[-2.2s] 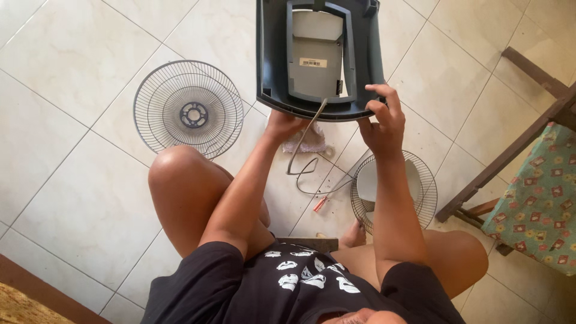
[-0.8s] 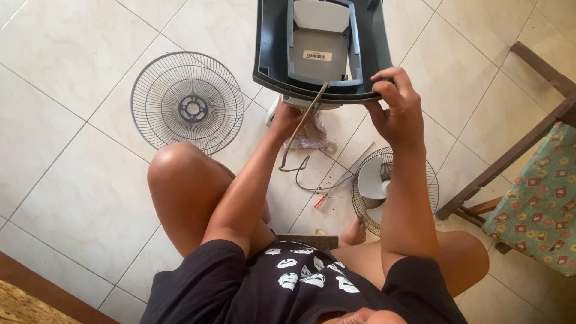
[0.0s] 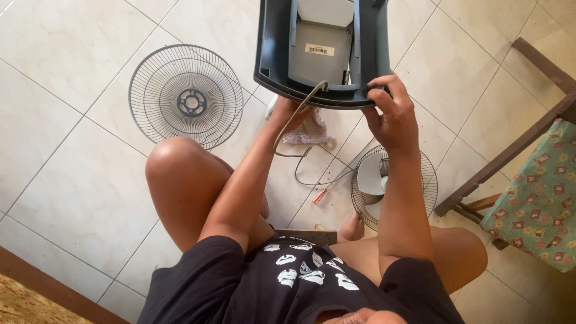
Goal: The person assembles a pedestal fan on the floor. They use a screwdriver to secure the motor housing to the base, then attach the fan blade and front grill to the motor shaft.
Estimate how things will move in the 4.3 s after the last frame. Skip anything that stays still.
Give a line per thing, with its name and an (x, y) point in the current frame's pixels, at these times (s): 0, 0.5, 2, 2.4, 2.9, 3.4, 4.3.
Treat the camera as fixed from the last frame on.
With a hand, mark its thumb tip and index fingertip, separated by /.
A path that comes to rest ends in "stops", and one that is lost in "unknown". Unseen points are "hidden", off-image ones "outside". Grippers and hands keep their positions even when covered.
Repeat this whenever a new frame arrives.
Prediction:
left hand: (314, 104)/(313, 96) (311, 105)/(311, 99) (308, 107)/(309, 99) (312, 111)/(310, 106) (309, 109)/(310, 104) (310, 112)/(307, 109) (312, 105)/(311, 98)
right hand: (355, 100)/(371, 99) (349, 99)/(356, 95) (329, 110)/(334, 102) (335, 115)/(334, 111) (332, 113)/(331, 108) (328, 117)/(327, 111) (333, 96)/(339, 86)

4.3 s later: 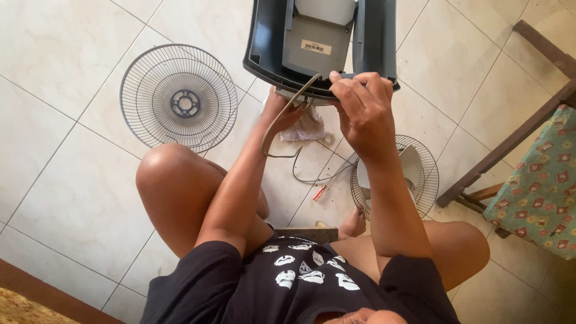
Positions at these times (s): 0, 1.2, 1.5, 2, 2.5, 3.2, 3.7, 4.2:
dark plastic fan base: (322, 38) (317, 40) (321, 42) (316, 44) (318, 45) (315, 53) (317, 58) (332, 67)
gray fan stand with motor: (315, 49) (315, 51) (318, 53) (313, 53) (315, 54) (314, 63) (317, 64) (331, 72)
gray power cord: (286, 157) (287, 152) (288, 152) (287, 153) (287, 155) (301, 157) stops
left hand: (307, 102)/(306, 94) (309, 104)/(309, 96) (307, 106)/(306, 97) (305, 104)/(305, 98) (304, 106)/(303, 98) (267, 90)/(270, 91) (268, 94)/(272, 90) (280, 94)/(286, 90)
right hand: (327, 95)/(332, 85) (321, 105)/(328, 95) (322, 114)/(329, 103) (323, 112)/(323, 101) (325, 110)/(325, 105) (320, 122)/(316, 116) (319, 122)/(320, 121) (374, 114)/(410, 112)

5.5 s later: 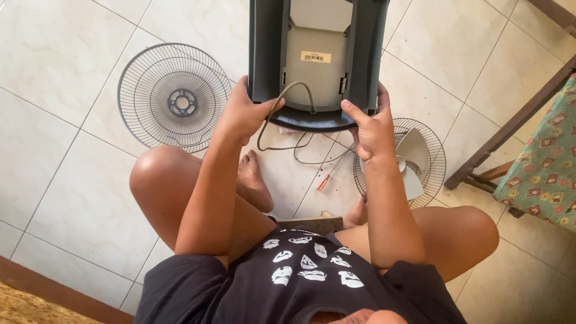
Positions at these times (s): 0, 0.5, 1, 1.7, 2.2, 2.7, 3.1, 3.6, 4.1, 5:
gray fan stand with motor: (315, 57) (315, 54) (318, 62) (314, 64) (312, 67) (318, 64) (310, 66) (314, 68) (309, 67) (310, 60)
left hand: (284, 98)/(266, 83) (272, 75)/(246, 62) (277, 101)/(279, 103) (282, 112)/(282, 106) (269, 68)/(232, 43) unknown
right hand: (344, 104)/(369, 79) (349, 100)/(341, 99) (337, 110)/(336, 103) (329, 116)/(333, 108) (330, 118)/(333, 111) (334, 119)/(340, 112) (328, 125)/(332, 116) (322, 56)/outside (310, 44)/outside (332, 120)/(330, 111)

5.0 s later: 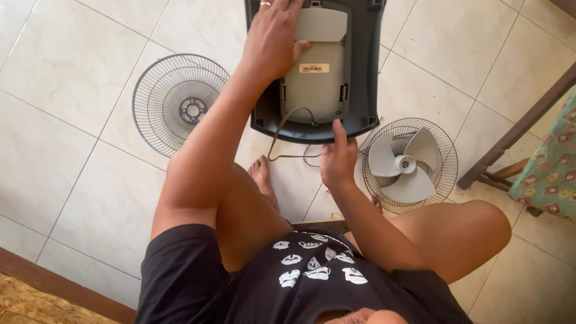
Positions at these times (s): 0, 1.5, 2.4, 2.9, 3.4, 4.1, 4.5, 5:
dark plastic fan base: (315, 65) (317, 69) (313, 69) (333, 73) (349, 142) (339, 192) (338, 201) (308, 149)
gray fan stand with motor: (314, 68) (317, 69) (314, 68) (332, 79) (345, 148) (311, 147) (312, 143) (294, 87)
left hand: (306, 43)/outside (310, 42)/(300, 8) (309, 43)/(301, 9) (278, 22)/(270, 21) (311, 118)/(305, 113) (316, 131)/(309, 138) (317, 129)/(309, 127) (302, 65)/(289, 48)
right hand: (337, 127)/(336, 117) (329, 123)/(335, 115) (337, 107)/(355, 91) (348, 123)/(365, 106) (409, 118)/(399, 119) (381, 165)/(387, 162) (391, 192)/(381, 175) (344, 176)/(354, 151)

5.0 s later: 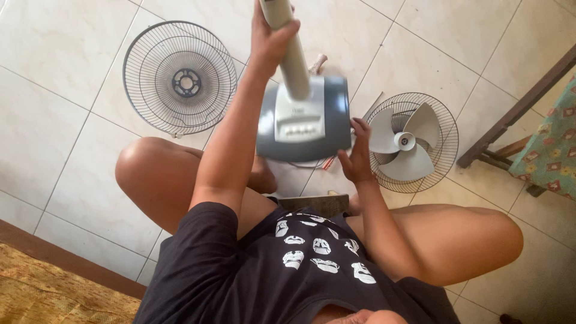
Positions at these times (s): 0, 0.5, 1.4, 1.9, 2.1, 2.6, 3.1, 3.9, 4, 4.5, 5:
dark plastic fan base: (303, 119) (292, 58) (291, 67) (297, 49) (333, 54) (368, 54) (309, 77) (308, 84) (308, 84) (311, 96) (315, 94)
gray fan stand with motor: (288, 50) (270, 42) (268, 48) (286, 25) (314, 23) (334, 12) (312, 45) (305, 55) (307, 56) (314, 58) (309, 68)
pinkish cloth rag: (318, 65) (338, 65) (366, 64) (383, 57) stops
gray power cord: (304, 130) (304, 130) (304, 130) (304, 130) (327, 132) (356, 106) (351, 108) (356, 102) stops
left hand: (296, 24)/(282, 2) (283, 33)/(277, 27) (270, 59)/(265, 53) (288, 32)/(284, 25) (293, 33)/(294, 20) (295, 49)/(291, 23) (306, 62)/(306, 56) (310, 65)/(307, 59) (314, 65)/(311, 56) (316, 68)/(310, 57) (316, 91)/(303, 80)
right hand: (340, 148)/(352, 122) (323, 94)/(329, 81) (340, 79)/(349, 63) (317, 109)/(324, 96) (285, 121)/(290, 109) (353, 70)/(356, 62) (325, 49)/(329, 37) (310, 83)/(317, 57) (315, 81)/(324, 57) (350, 95)/(351, 92) (393, 127)/(393, 130)

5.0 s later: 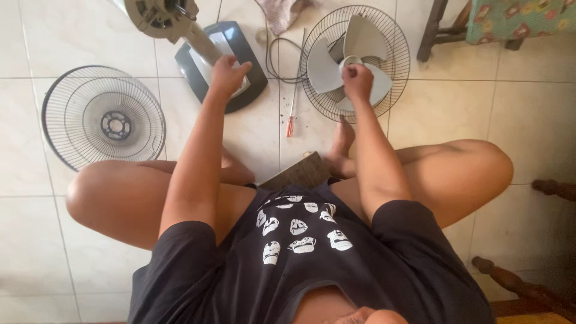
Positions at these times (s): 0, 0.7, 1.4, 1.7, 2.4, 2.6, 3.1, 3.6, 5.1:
dark plastic fan base: (221, 67) (199, 60) stops
gray fan stand with motor: (200, 43) (177, 16) stops
rear wire fan grill with open hub: (110, 122) (110, 122) (107, 100) (143, 92) (149, 107) (152, 119) (194, 94) (173, 14) outside
left hand: (249, 62)/(233, 56) (198, 115)/(178, 108) (171, 101)/(171, 98) (205, 86)/(200, 85) (123, 81)/(59, 47) (149, 80)/(132, 56) (154, 75)/(152, 56) (83, 58)/(83, 40) (117, 68)/(108, 55)
right hand: (341, 63)/(343, 66) (259, 98)/(258, 93) (233, 90)/(234, 87) (190, 78)/(199, 72) (208, 59)/(207, 53) (210, 60)/(205, 54) (262, 28)/outside outside outside

